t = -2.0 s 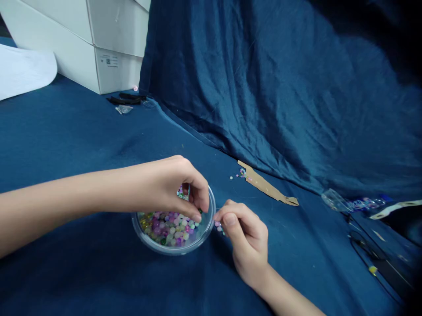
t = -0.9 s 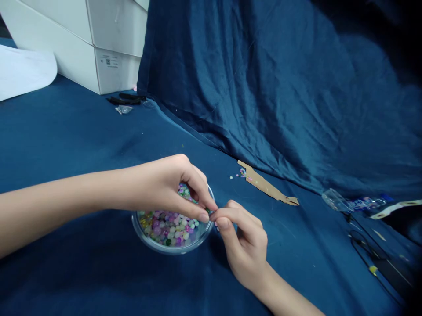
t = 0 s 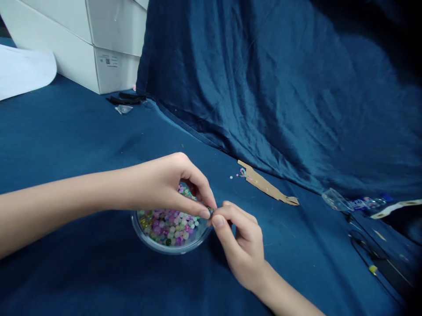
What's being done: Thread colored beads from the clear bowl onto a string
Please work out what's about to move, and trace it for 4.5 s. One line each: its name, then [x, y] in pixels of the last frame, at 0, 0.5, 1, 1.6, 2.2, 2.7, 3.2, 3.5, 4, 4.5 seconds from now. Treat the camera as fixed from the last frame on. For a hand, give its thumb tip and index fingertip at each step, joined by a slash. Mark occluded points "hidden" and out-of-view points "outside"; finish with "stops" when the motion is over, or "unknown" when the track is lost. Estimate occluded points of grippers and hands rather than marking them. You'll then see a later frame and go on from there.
left hand: [208, 218]/[215, 215] [209, 219]/[221, 214] [217, 209]/[228, 208] [188, 201]/[188, 208] [209, 213]/[215, 208] [208, 221]/[213, 214] [204, 217]/[214, 213] [204, 216]/[213, 213] [204, 216]/[211, 213] [204, 216]/[213, 217]
right hand: [214, 216]/[212, 233] [211, 213]/[207, 232] [223, 215]/[210, 229] [232, 204]/[218, 219] [227, 215]/[215, 225] [223, 216]/[210, 228] [220, 214]/[210, 227] [218, 213]/[210, 226] [213, 215]/[214, 235] [211, 214]/[215, 239]

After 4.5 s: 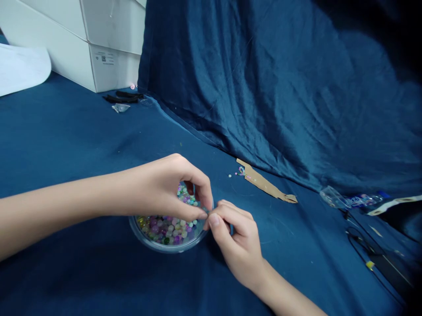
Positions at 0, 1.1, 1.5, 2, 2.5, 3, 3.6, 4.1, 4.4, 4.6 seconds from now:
left hand: [202, 214]/[210, 216] [208, 222]/[217, 214] [219, 226]/[220, 218] [182, 179]/[180, 186] [166, 185]/[164, 189] [214, 225]/[228, 211] [210, 229]/[221, 213] [215, 231]/[220, 215] [220, 230]/[219, 214] [223, 229]/[217, 214]
right hand: [209, 213]/[212, 238] [211, 215]/[204, 227] [218, 228]/[205, 222] [244, 203]/[229, 220] [231, 206]/[217, 223] [228, 225]/[215, 239] [225, 226]/[210, 243] [217, 222]/[211, 250] [212, 227]/[211, 228] [212, 231]/[209, 217]

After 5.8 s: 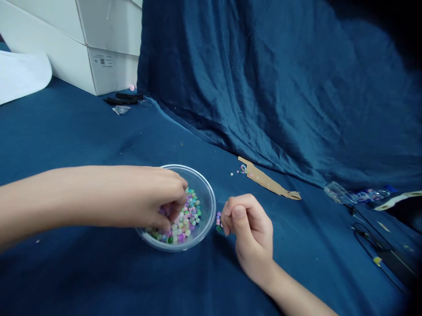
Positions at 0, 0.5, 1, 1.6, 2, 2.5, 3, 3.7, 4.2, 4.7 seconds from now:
right hand: [230, 208]/[224, 218] [226, 218]/[220, 229] [222, 215]/[217, 227] [215, 213]/[214, 235] [219, 220]/[214, 230] [249, 203]/[238, 220] [240, 204]/[231, 220] [235, 212]/[226, 227] [229, 215]/[221, 226] [229, 214]/[221, 225]

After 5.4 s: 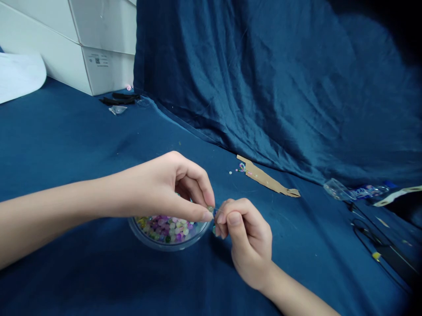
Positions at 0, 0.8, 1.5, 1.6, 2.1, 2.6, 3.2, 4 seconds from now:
string of colored beads: [216, 225] [216, 234] [216, 236] [216, 236] [218, 231] [219, 222] stops
left hand: [215, 222]/[212, 214] [212, 220]/[213, 215] [204, 216]/[212, 217] [206, 216]/[214, 217] [218, 209]/[224, 202] [172, 188]/[173, 197] [169, 188]/[166, 194] [213, 218]/[217, 208]
right hand: [226, 214]/[218, 226] [212, 212]/[212, 234] [213, 211]/[212, 233] [213, 210]/[212, 232] [214, 211]/[205, 220] [255, 191]/[245, 210] [238, 200]/[229, 220] [229, 212]/[216, 223]

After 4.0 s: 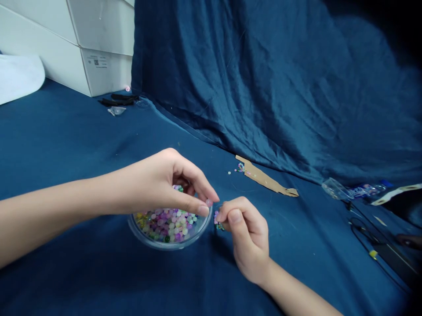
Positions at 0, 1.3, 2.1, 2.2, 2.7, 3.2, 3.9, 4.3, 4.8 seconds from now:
string of colored beads: [218, 221] hidden [220, 221] [219, 221] [218, 222] [218, 225] [218, 226] [218, 226] [216, 233]
left hand: [212, 217]/[216, 207] [213, 217]/[216, 209] [190, 175]/[186, 181] [176, 179]/[173, 184] [176, 184]/[174, 187] [210, 209]/[216, 202] [208, 214]/[217, 206] [208, 215]/[217, 208] [210, 211]/[219, 205]
right hand: [228, 211]/[215, 222] [213, 212]/[209, 234] [241, 200]/[227, 221] [247, 198]/[233, 217] [236, 201]/[225, 222] [229, 211]/[220, 230] [226, 210]/[216, 228] [227, 209]/[217, 227] [215, 212]/[216, 237]

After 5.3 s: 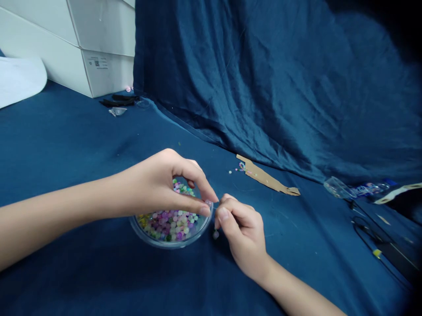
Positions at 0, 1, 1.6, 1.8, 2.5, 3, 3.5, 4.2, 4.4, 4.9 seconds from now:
string of colored beads: [216, 232] [215, 236] [216, 232] [216, 229] [218, 220] [216, 221] stops
lilac bead: [209, 205] [208, 210] [212, 216] hidden hidden hidden hidden hidden hidden hidden
left hand: [209, 214]/[215, 206] [209, 220]/[215, 214] [211, 222]/[223, 206] [211, 199]/[215, 190] [161, 186]/[159, 189] [199, 197]/[201, 197] [207, 214]/[212, 207] [209, 214]/[213, 206] [209, 211]/[222, 197] [210, 211]/[215, 205]
right hand: [217, 208]/[219, 233] [210, 216]/[217, 242] [210, 219]/[200, 214] [219, 215]/[209, 231] [248, 200]/[232, 216] [238, 205]/[222, 223] [233, 212]/[215, 224] [230, 209]/[215, 225] [231, 208]/[219, 226] [228, 205]/[217, 225]

